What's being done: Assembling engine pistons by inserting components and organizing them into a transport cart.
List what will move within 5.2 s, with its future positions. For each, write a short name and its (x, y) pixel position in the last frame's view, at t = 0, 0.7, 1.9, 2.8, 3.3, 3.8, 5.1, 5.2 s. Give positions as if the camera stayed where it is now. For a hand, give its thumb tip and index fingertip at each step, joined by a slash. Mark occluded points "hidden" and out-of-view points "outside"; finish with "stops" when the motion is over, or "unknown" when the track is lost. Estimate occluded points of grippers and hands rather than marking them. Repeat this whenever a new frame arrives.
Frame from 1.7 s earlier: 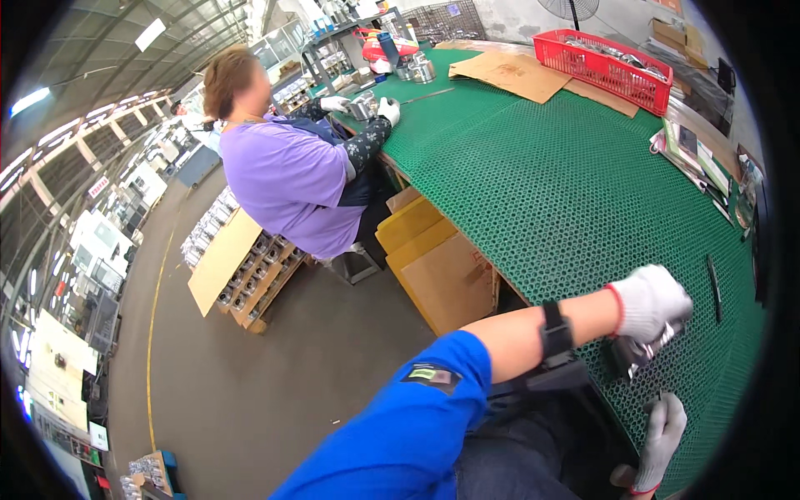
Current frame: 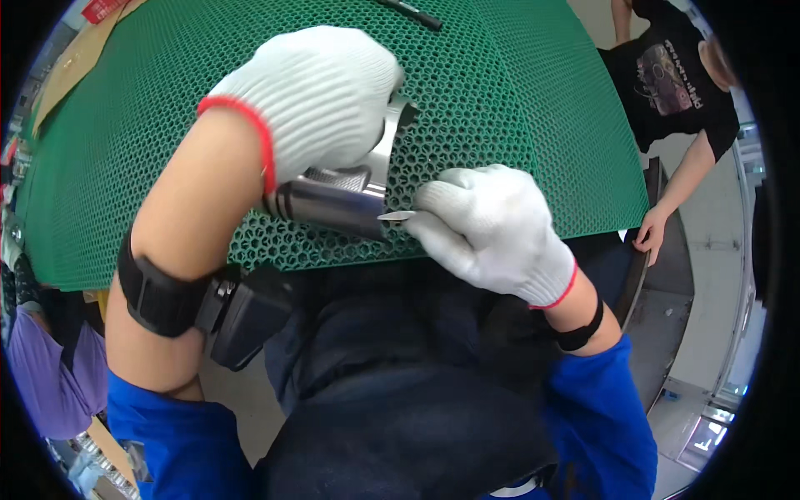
silver engine piston: (340, 181) (221, 177) (248, 220) (312, 472) hidden hidden hidden hidden
small metal deburring blade: (399, 216) (465, 71) (488, 96) stops
creased brown cardboard sheet: hidden hidden (618, 393) (552, 341) (617, 432) (647, 313) (218, 349) (214, 364)
left hand: (350, 108)/(365, 91) (187, 242)/(157, 180) (251, 177)/(259, 95) (410, 362)/(436, 326) (428, 387)/(437, 346) (369, 467)/(380, 451) (191, 379)/(175, 366) (175, 374)/(162, 363)
right hand: (410, 220)/(437, 213) (480, 101)/(469, 52) (545, 293)/(541, 265) (529, 401)/(521, 389) (593, 478)/(600, 467) (654, 464)/(671, 440) (367, 364)/(346, 347) (377, 356)/(360, 338)

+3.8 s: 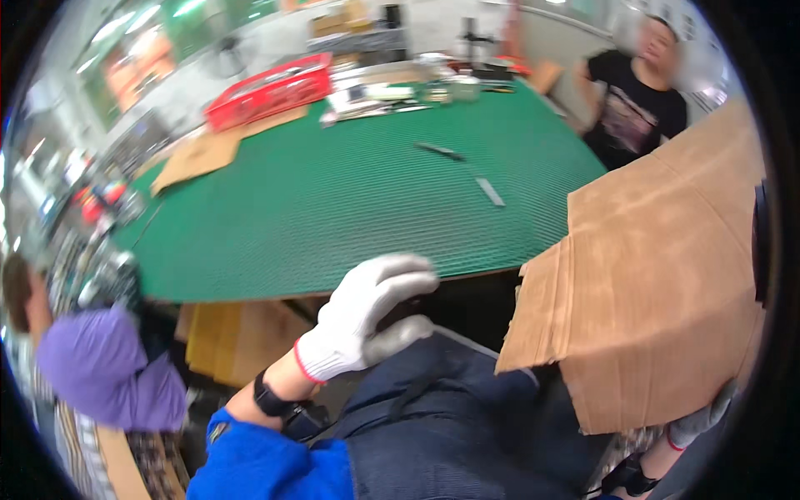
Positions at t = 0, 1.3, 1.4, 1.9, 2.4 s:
creased brown cardboard sheet: (650, 287) (292, 408) (282, 423) (276, 370) hidden
left hand: (427, 331)/(431, 280) (260, 419)/(247, 408) (244, 415)/(232, 406) (238, 336)/(228, 326) (489, 356)/(503, 346)
right hand: (727, 390)/(726, 351) (429, 331)/(417, 318) (437, 339)/(426, 326) (528, 392)/(530, 369) unknown

